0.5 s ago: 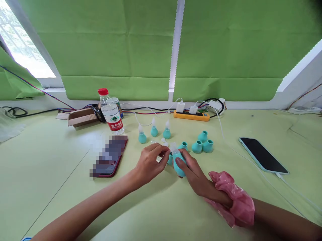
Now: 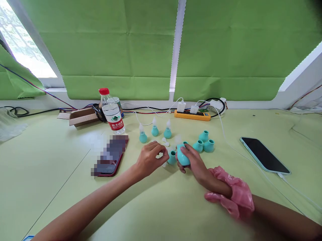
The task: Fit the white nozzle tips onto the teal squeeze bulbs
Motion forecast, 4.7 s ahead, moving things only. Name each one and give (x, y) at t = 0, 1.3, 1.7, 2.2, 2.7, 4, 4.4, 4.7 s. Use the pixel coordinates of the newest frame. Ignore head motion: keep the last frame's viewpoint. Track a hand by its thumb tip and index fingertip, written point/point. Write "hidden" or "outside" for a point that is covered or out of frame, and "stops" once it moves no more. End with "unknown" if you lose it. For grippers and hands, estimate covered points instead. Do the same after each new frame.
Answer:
teal squeeze bulb: (183, 156) (181, 181) (191, 138) (182, 139) hidden (180, 138) stops
teal squeeze bulb: (143, 138) (143, 138) (143, 138) (149, 138) (155, 137) (183, 151) (182, 155) (181, 159)
white nozzle tip: (141, 128) (141, 128) (141, 128) (144, 127) (147, 125) (172, 149) (171, 153) (170, 156)
left hand: (166, 151)/(167, 155) (167, 148)/(164, 154) (166, 155)/(169, 144) (152, 136)/(151, 123) (152, 128)/(145, 112) (171, 154)/(175, 151) (169, 155)/(171, 157) (167, 158)/(166, 161)
right hand: (180, 147)/(180, 153) (174, 191)/(173, 186) (187, 136)/(185, 138) (179, 138)/(178, 135) (169, 141)/(167, 127) (179, 153)/(175, 150) (179, 156)/(175, 154) (179, 159)/(176, 158)

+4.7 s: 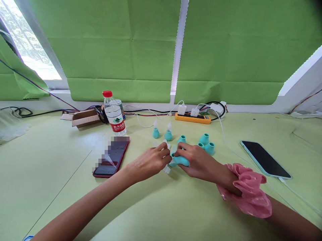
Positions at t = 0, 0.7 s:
teal squeeze bulb: (181, 161) (186, 150)
white nozzle tip: (171, 158) (174, 149)
left hand: (168, 160)/(166, 163) (159, 149)/(161, 151)
right hand: (180, 161)/(176, 160) (180, 154)/(181, 150)

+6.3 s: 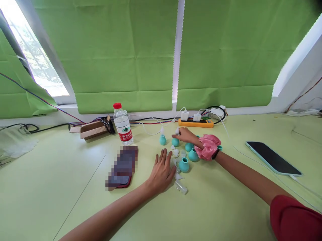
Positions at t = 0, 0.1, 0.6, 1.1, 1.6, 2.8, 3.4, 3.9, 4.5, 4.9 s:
teal squeeze bulb: (175, 141) (179, 133) (202, 190) (201, 184) (201, 180) (192, 173) (193, 176) stops
white nozzle tip: (178, 131) (183, 126) (204, 180) (202, 176) (198, 171) (180, 167) (184, 167) (182, 165) stops
left hand: (176, 167)/(173, 152) (175, 165)/(173, 152) (178, 168)/(176, 152) (183, 176)/(185, 161) (185, 177)/(187, 163) (179, 169)/(181, 162) (175, 161)/(179, 156) (179, 167)/(182, 167) (180, 169)/(184, 166) (183, 169)/(181, 168)
right hand: (181, 123)/(182, 119) (179, 124)/(184, 119) (192, 184)/(197, 187) (191, 188)/(194, 184) (191, 181)/(192, 176) (183, 174)/(181, 166) (187, 174)/(187, 168) (185, 171)/(187, 168) (184, 172)/(186, 169) (184, 174)/(186, 170)

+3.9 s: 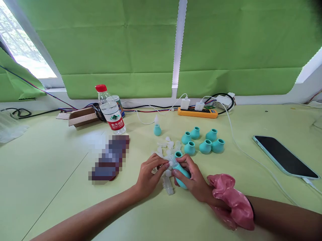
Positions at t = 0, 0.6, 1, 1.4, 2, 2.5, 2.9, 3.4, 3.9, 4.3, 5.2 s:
teal squeeze bulb: (182, 176) (181, 177) (182, 177) (182, 178) (182, 175) (182, 174) (183, 177) (186, 185) (182, 189) (179, 203) (204, 159)
white nozzle tip: (172, 163) (171, 164) (172, 163) (173, 164) (173, 162) (172, 163) (174, 167) (175, 179) (170, 178) (165, 177) (172, 166)
left hand: (168, 165)/(171, 165) (168, 168)/(173, 166) (171, 168)/(170, 167) (170, 168)/(172, 167) (171, 167)/(171, 169) (170, 169)/(171, 172) (168, 171)/(168, 173) (162, 162)/(163, 165) (176, 180)/(168, 185) (166, 162)/(159, 182) (173, 168)/(172, 147)
right hand: (175, 170)/(178, 166) (172, 171)/(176, 168) (173, 173)/(176, 169) (174, 173)/(177, 169) (174, 171)/(178, 166) (174, 172)/(176, 166) (176, 175)/(178, 170) (175, 187)/(176, 174) (171, 191)/(170, 185) (172, 207)/(171, 201) (201, 160)/(201, 153)

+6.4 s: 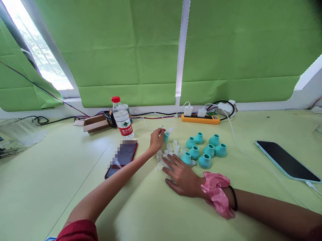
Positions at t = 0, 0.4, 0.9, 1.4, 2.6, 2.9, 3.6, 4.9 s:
teal squeeze bulb: (166, 137) (171, 143) (162, 170) (162, 175) (167, 179) (166, 182) stops
white nozzle tip: (170, 131) (180, 144) (171, 163) (166, 163) (162, 162) (161, 163) stops
left hand: (163, 132)/(166, 130) (170, 145)/(175, 139) (167, 174)/(168, 165) (170, 172)/(170, 169) (169, 168)/(163, 168) stops
right hand: (167, 180)/(162, 170) (172, 179)/(169, 174) (170, 154)/(176, 159) (172, 141)/(185, 149) (166, 163)/(164, 165) (166, 167)/(163, 166) (166, 166)/(166, 169) (166, 165)/(164, 167)

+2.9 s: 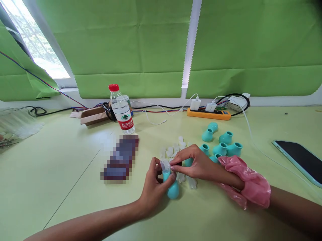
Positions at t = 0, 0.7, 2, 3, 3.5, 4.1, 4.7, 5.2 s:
left hand: (175, 172)/(166, 171) (177, 174)/(167, 173) (176, 173)/(166, 172) (173, 171)/(162, 172) (172, 171)/(161, 173) stops
right hand: (172, 169)/(168, 167) (172, 168)/(171, 172) (172, 167)/(169, 169) (168, 169)/(165, 169) (168, 169)/(164, 165) (170, 169)/(166, 167) (172, 172)/(170, 175) (176, 170)/(173, 175)

